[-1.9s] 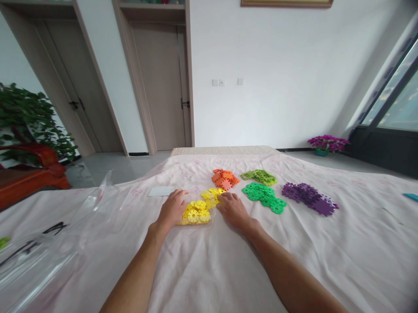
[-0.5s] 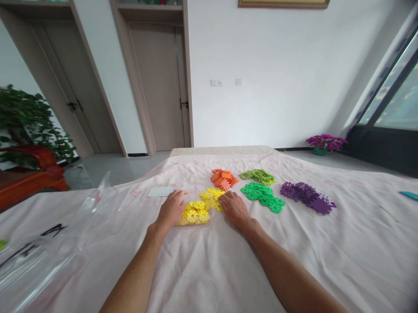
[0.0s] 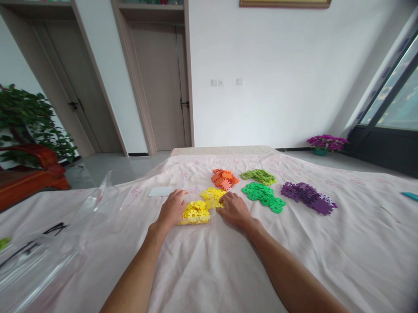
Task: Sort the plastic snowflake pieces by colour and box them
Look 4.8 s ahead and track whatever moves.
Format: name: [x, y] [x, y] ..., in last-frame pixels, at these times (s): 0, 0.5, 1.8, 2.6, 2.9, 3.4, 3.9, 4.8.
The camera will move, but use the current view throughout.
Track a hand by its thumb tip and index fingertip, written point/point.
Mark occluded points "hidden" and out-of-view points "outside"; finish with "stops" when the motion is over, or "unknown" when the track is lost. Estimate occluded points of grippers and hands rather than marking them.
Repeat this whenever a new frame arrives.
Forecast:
clear plastic box: [195, 214] [195, 214] [195, 214] [190, 215] [186, 215] [187, 216] [188, 216] [191, 216]
left hand: [182, 201]/[189, 193] [182, 201]/[189, 194] [182, 201]/[189, 194] [168, 205]/[182, 195] [167, 204]/[178, 195] [170, 203]/[179, 195] stops
right hand: [220, 207]/[221, 204] [219, 207]/[221, 201] [219, 192]/[220, 192] [217, 209]/[211, 197] [211, 210]/[207, 207] [211, 208]/[208, 199] [213, 205]/[210, 205] [218, 193]/[218, 186]

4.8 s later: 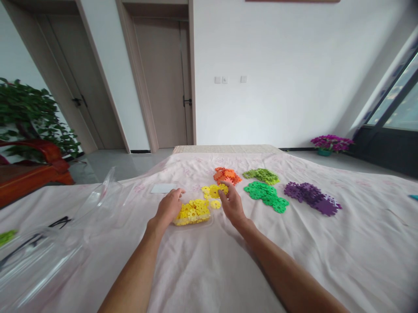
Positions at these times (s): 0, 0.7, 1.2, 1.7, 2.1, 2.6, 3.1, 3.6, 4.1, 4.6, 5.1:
yellow snowflake pieces: [219, 190] [213, 191] [213, 191] [213, 191] [211, 191] [211, 191] [209, 194] [216, 201] [221, 201] [221, 201] [209, 202]
right hand: [221, 192]/[221, 184] [218, 205]/[216, 205] [225, 194]/[224, 201] [218, 196]/[213, 194] [221, 200]/[221, 190] [217, 200]/[216, 193] [208, 201]/[203, 191] [225, 198]/[219, 193] [227, 207]/[225, 198] [235, 195]/[233, 198] [220, 194]/[216, 187]

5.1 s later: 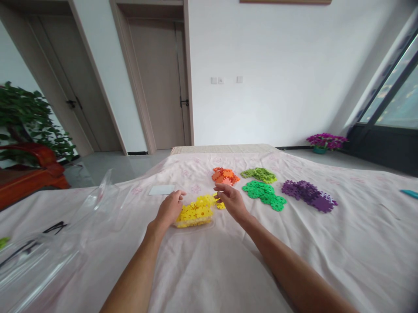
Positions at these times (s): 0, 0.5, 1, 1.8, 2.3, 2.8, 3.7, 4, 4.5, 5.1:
yellow snowflake pieces: [208, 202] [215, 200] [218, 200] [210, 200] [211, 200] [213, 187] [220, 201] [220, 202] [222, 189] [221, 201]
left hand: [177, 203]/[185, 195] [177, 202]/[185, 195] [177, 203]/[185, 195] [177, 202]/[186, 195] [178, 202]/[186, 195] [178, 201]/[186, 195] [194, 195]/[198, 191] [192, 193]/[197, 191] stops
right hand: [219, 194]/[215, 187] [219, 201]/[216, 195] [223, 194]/[220, 196] [216, 199]/[211, 192] [213, 199]/[212, 203] [217, 185]/[213, 190] [218, 204]/[214, 201] [221, 198]/[218, 201] [224, 184]/[224, 194] [224, 204]/[226, 200]

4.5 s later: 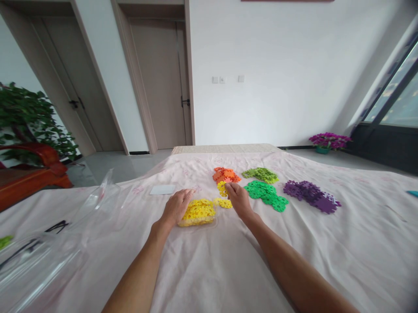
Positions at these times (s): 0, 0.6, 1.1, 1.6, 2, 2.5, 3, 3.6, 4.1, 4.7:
yellow snowflake pieces: [223, 189] [222, 201] [224, 199] [215, 202] [217, 200] [216, 192] [199, 208] stops
left hand: [192, 191]/[196, 192] [192, 192]/[196, 194] [192, 192]/[196, 194] [192, 192]/[196, 194] [192, 192]/[196, 192] [193, 193]/[197, 193] [190, 192]/[195, 192] [188, 190]/[194, 191] [173, 202]/[173, 194] [171, 195]/[171, 196]
right hand: [226, 184]/[226, 194] [225, 204]/[227, 200] [227, 200]/[227, 196] [220, 191]/[215, 190] [219, 202]/[219, 204] [221, 187]/[218, 195] [214, 195]/[211, 191] [218, 195]/[215, 189] [221, 196]/[217, 196] [222, 197]/[216, 197]

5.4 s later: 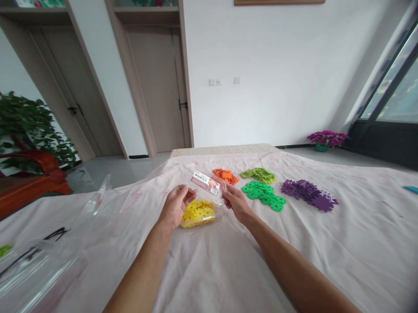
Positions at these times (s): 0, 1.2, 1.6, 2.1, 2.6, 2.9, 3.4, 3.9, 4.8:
clear plastic box: [199, 215] [197, 216] [197, 215] [197, 216] [196, 215] [193, 208] [181, 181] [178, 177] [177, 178]
clear lid with label: [204, 186] [196, 205] [195, 205] [195, 205] [195, 205] [192, 197] [177, 176] [176, 172] [175, 173]
left hand: [188, 186]/[187, 190] [181, 211]/[175, 223] [181, 211]/[175, 223] [180, 210]/[176, 224] [180, 210]/[176, 222] [178, 203]/[175, 211] [173, 182]/[176, 187] [178, 186]/[180, 185] [183, 214]/[180, 204]
right hand: [223, 189]/[222, 192] [213, 195]/[214, 199] [213, 192]/[216, 197] [209, 189]/[216, 196] unknown

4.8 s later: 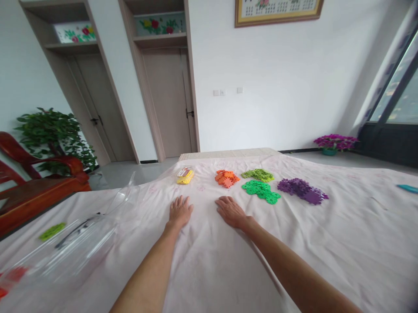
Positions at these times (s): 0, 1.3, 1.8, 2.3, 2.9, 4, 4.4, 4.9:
clear plastic box: [125, 198] [131, 188] [137, 169] [212, 192] [214, 199] [208, 197] [219, 202] [223, 202]
clear lid with label: [127, 190] [130, 181] [131, 164] [198, 195] [198, 199] [186, 188] [189, 190] [189, 190]
left hand: [192, 206]/[188, 198] [130, 201]/[128, 195] [133, 180]/[128, 172] [200, 205]/[207, 197] [210, 208]/[211, 200] [192, 188]/[192, 184] [206, 187]/[208, 191] [208, 193]/[208, 188]
right hand: [219, 209]/[215, 206] [225, 208]/[224, 203] [225, 208]/[225, 203] [226, 208]/[225, 203] [226, 207]/[226, 203] [226, 206]/[226, 203] [232, 206]/[227, 195] [256, 187]/[262, 182]

